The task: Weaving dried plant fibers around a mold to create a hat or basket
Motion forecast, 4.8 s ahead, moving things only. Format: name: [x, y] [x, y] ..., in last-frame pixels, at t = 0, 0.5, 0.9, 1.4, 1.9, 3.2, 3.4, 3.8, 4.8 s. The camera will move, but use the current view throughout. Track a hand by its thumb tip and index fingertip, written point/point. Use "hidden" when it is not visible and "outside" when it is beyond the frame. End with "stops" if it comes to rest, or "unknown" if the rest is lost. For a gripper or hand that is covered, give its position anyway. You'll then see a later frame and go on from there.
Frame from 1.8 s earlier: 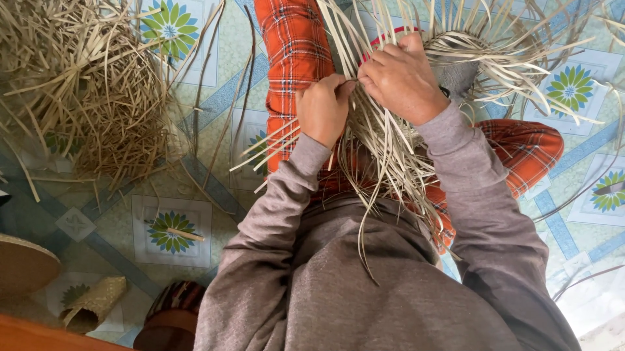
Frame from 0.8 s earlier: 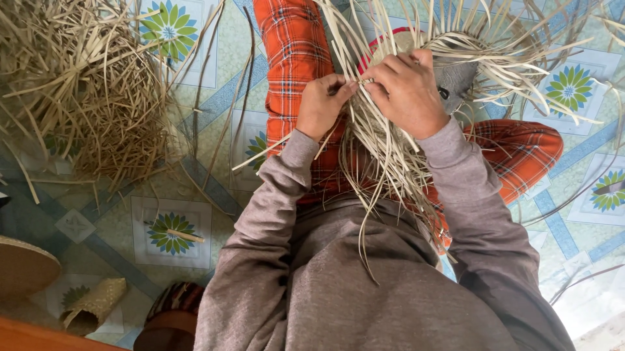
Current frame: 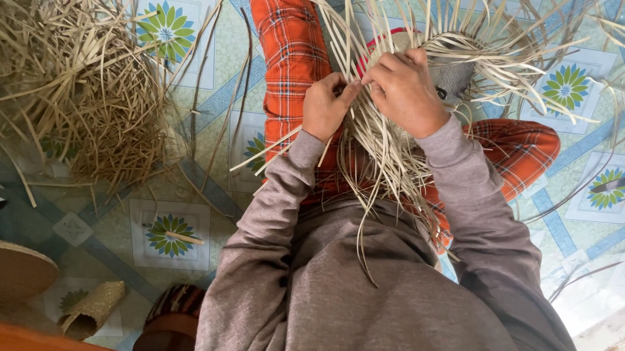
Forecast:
right hand: [376, 79]/[366, 80] [357, 73]/[357, 72] [371, 99]/[376, 108] [366, 85]/[365, 90] [363, 77]/[368, 80] [366, 84]/[368, 82] [372, 77]/[372, 78] [372, 87]/[376, 84] [376, 52]/[378, 53]

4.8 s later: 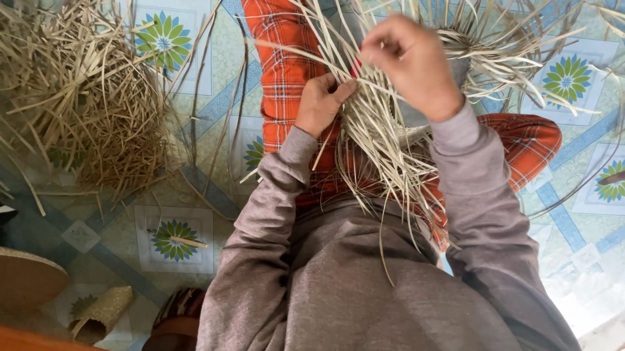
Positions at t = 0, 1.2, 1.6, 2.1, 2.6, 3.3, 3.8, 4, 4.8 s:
left hand: [352, 84]/[347, 93] [358, 86]/[352, 88] [352, 83]/[346, 96] [352, 82]/[339, 99] [353, 92]/[348, 93] [343, 92]/[341, 99] stops
right hand: [367, 49]/[369, 49] [374, 77]/[371, 81] [360, 93]/[373, 96] [384, 174]/[382, 173] [353, 74]/[358, 77] [359, 70]/[361, 71] [350, 79]/[357, 80] [355, 80]/[360, 83] [360, 76]/[365, 81]

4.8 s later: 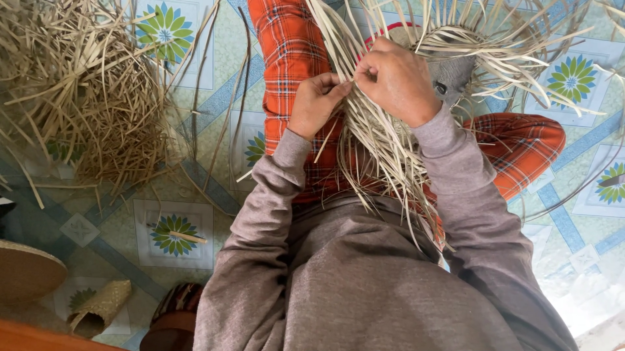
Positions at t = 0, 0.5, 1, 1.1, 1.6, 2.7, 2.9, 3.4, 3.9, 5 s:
right hand: [363, 74]/[368, 79] [363, 79]/[367, 81] [365, 78]/[368, 82] [365, 77]/[368, 83] [365, 78]/[367, 80] [368, 84]/[363, 83] [368, 91]/[365, 92] [356, 62]/[358, 66] [360, 81]/[367, 80] [358, 60]/[358, 66]

